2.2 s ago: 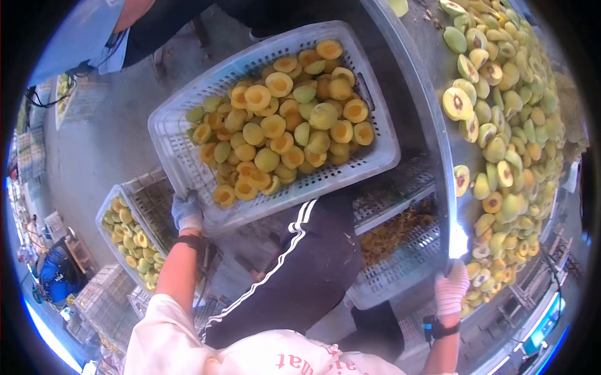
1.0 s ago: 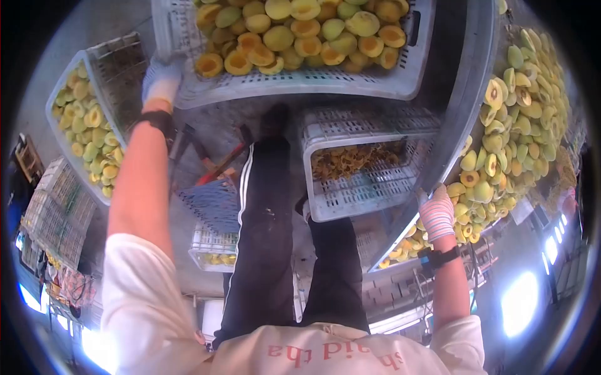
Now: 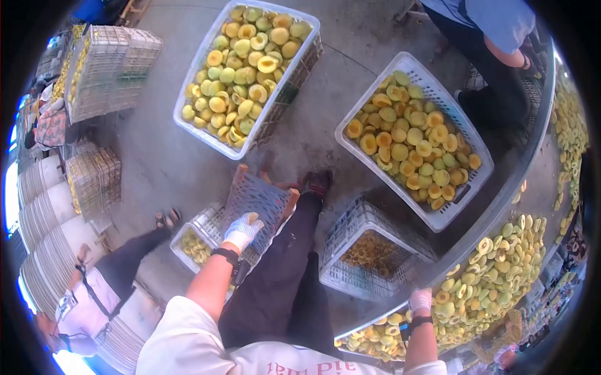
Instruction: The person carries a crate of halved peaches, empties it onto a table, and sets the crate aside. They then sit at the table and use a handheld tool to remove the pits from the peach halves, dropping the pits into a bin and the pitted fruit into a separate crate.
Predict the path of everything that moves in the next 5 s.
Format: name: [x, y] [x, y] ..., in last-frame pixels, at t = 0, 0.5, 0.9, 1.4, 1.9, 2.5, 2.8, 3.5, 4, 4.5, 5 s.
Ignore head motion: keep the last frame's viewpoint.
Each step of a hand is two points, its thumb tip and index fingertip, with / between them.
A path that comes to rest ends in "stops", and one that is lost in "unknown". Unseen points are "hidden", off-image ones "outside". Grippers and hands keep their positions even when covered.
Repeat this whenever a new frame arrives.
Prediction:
wooden folding stool with blue woven seat: [258, 206] [256, 207] [264, 205] [277, 244] [289, 243] stops
stacked white crates full of peach halves: [246, 77] [246, 77] [246, 77] [246, 77] [246, 77] [242, 84] [224, 89] [160, 158] [148, 218] [152, 219] [156, 229]
left hand: [261, 224]/[254, 216] [251, 223]/[248, 216] [242, 187]/[226, 180] [251, 249]/[250, 257] [189, 206]/[192, 208] [216, 137]/[218, 144] [204, 139]/[207, 146] [158, 195]/[160, 195] [180, 261]/[182, 263] [221, 261]/[228, 262] [222, 254]/[230, 248]
right hand: [412, 293]/[418, 292] [416, 293]/[416, 297] [408, 278]/[412, 283] [395, 187]/[407, 194] [358, 90]/[364, 88] [341, 17]/[345, 17] [312, 19]/[322, 19] [210, 106]/[215, 100] [161, 202]/[164, 199] [167, 202]/[170, 193] [185, 223]/[187, 213]

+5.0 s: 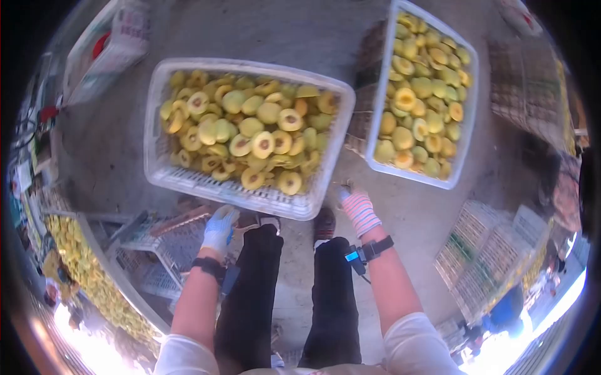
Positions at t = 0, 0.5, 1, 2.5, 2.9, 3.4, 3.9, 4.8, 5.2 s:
wooden folding stool with blue woven seat: [186, 239] [186, 239] [225, 264] [272, 296] stops
white slotted crate for unpitted peach halves: [246, 136] [249, 133] [251, 132] [242, 131] [234, 126] [198, 143] [152, 178] [83, 299] [100, 312]
left hand: [236, 213]/[235, 209] [194, 215]/[182, 200] [207, 245]/[195, 231] [132, 163]/[134, 159] [159, 122]/[164, 131] [153, 171]/[156, 175] [125, 196]/[135, 202] [115, 350]/[117, 349] [133, 355]/[135, 354]
right hand: [331, 184]/[338, 183] [324, 180]/[334, 173] [326, 173]/[330, 173] [324, 177]/[334, 179] [324, 174]/[334, 179] [313, 112]/[319, 109] [243, 146]/[255, 144] unknown

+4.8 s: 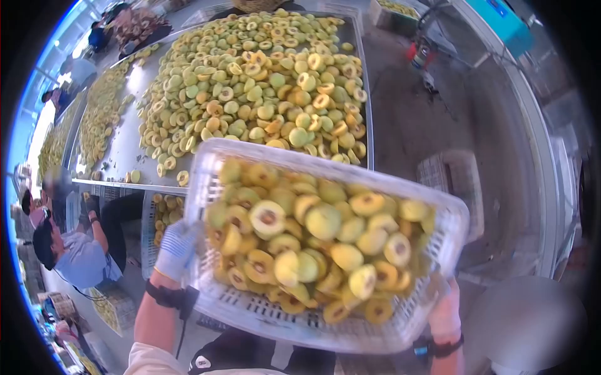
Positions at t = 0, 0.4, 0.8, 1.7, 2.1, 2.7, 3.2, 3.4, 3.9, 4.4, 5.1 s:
white slotted crate for unpitted peach halves: [319, 244] [241, 171] [234, 170] [208, 166] [242, 188] [222, 179] [197, 149] [212, 153] [205, 124] [221, 139] [205, 84]
left hand: [200, 226]/[203, 231] [151, 182]/[153, 188] [152, 186]/[154, 192] [127, 188]/[139, 186] [171, 237]/[180, 237] [167, 249]/[175, 248] [144, 239]/[150, 242] [138, 231]/[142, 233] [123, 192]/[133, 193] [143, 209]/[142, 204] [120, 132]/[117, 121]
right hand: [437, 274]/[435, 274] [354, 158]/[358, 164] [350, 159]/[356, 162] [355, 170]/[355, 166] [351, 231]/[364, 213] [335, 193]/[351, 180] [334, 75]/[334, 98] [337, 165]/[351, 154] [316, 139]/[330, 127] [324, 174]/[323, 168] [281, 133]/[299, 102]

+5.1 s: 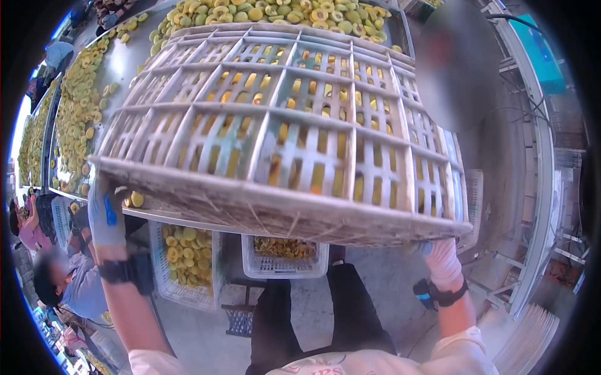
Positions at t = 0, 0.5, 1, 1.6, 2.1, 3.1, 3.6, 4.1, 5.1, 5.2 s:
white slotted crate for unpitted peach halves: [282, 141] [280, 150] [286, 139] [282, 138] [278, 100] [271, 126] [256, 110] [254, 106] [309, 117] [323, 113]
left hand: [121, 188]/[110, 166] [155, 224]/[158, 215] [128, 168]/[126, 159] [153, 215]/[162, 201] [140, 161]/[148, 153] [150, 216]/[144, 212] [129, 200]/[135, 203] [99, 222]/[102, 212] [122, 216]/[117, 186] [131, 209]/[124, 176]
right hand: [399, 248]/[416, 206] [401, 235]/[405, 215] [427, 145]/[421, 145] [413, 169]/[424, 151] [389, 112]/[415, 105] [409, 168]/[438, 152] [396, 125]/[422, 109] [431, 100]/[431, 91] [476, 130]/[469, 106] [494, 133]/[485, 111]

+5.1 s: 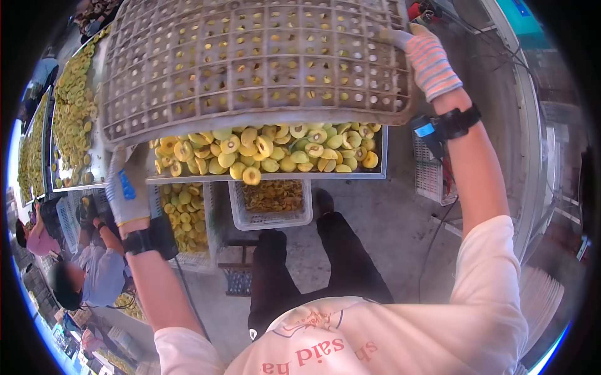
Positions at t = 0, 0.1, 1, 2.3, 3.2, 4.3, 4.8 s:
wooden folding stool with blue woven seat: [239, 272] [239, 272] [239, 272] [239, 272] [263, 267] [277, 265] [277, 265]
white slotted crate for unpitted peach halves: [258, 64] [267, 58] [472, 211] [406, 262] stops
left hand: [124, 146]/[121, 129] [131, 136]/[126, 120] [363, 227]/[366, 203] [248, 219]/[250, 216] [204, 232]/[206, 231] [242, 285]/[247, 278] [229, 191]/[234, 189]
right hand: [399, 47]/[388, 29] [417, 46]/[402, 29] [531, 263]/[540, 255] [385, 223]/[386, 216] [276, 266]/[275, 263] [362, 274]/[355, 274] [301, 253]/[297, 253]

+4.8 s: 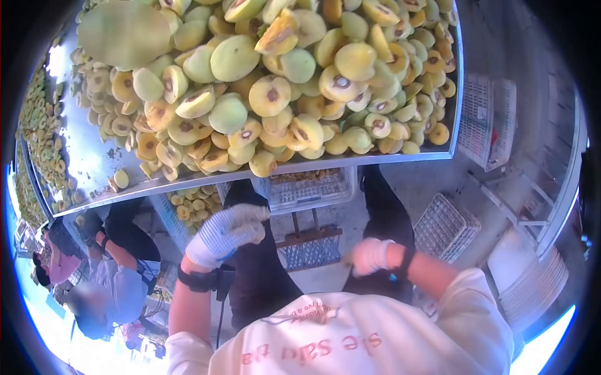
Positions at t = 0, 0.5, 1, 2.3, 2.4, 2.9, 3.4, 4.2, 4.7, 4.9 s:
white crate partly filled with pitted peach halves: [193, 211] [193, 211] [193, 211] [198, 223] [200, 223] [195, 207] [191, 195] [197, 218] [252, 319] [252, 319]
wooden folding stool with blue woven seat: [310, 246] [316, 245] hidden hidden hidden [304, 218] [304, 218] hidden hidden hidden
wooden-handled pitting tool: hidden hidden hidden hidden hidden hidden hidden [299, 201] [369, 309] [366, 275]
left hand: [259, 232]/[265, 217] [312, 212]/[316, 207] [306, 219]/[311, 205] [244, 253]/[235, 248] [243, 253]/[235, 248] [243, 250]/[237, 246] [243, 250]/[237, 245] [227, 250]/[223, 243] [218, 285]/[207, 273] [288, 254]/[283, 237]
right hand: [360, 272]/[352, 266] [317, 239]/[314, 235] [317, 237]/[315, 234] [243, 333]/[238, 330] [243, 338]/[239, 335] [265, 326]/[259, 323] [313, 175]/[314, 172] [296, 199]/[296, 188] [373, 312]/[376, 303] [365, 275]/[371, 264]

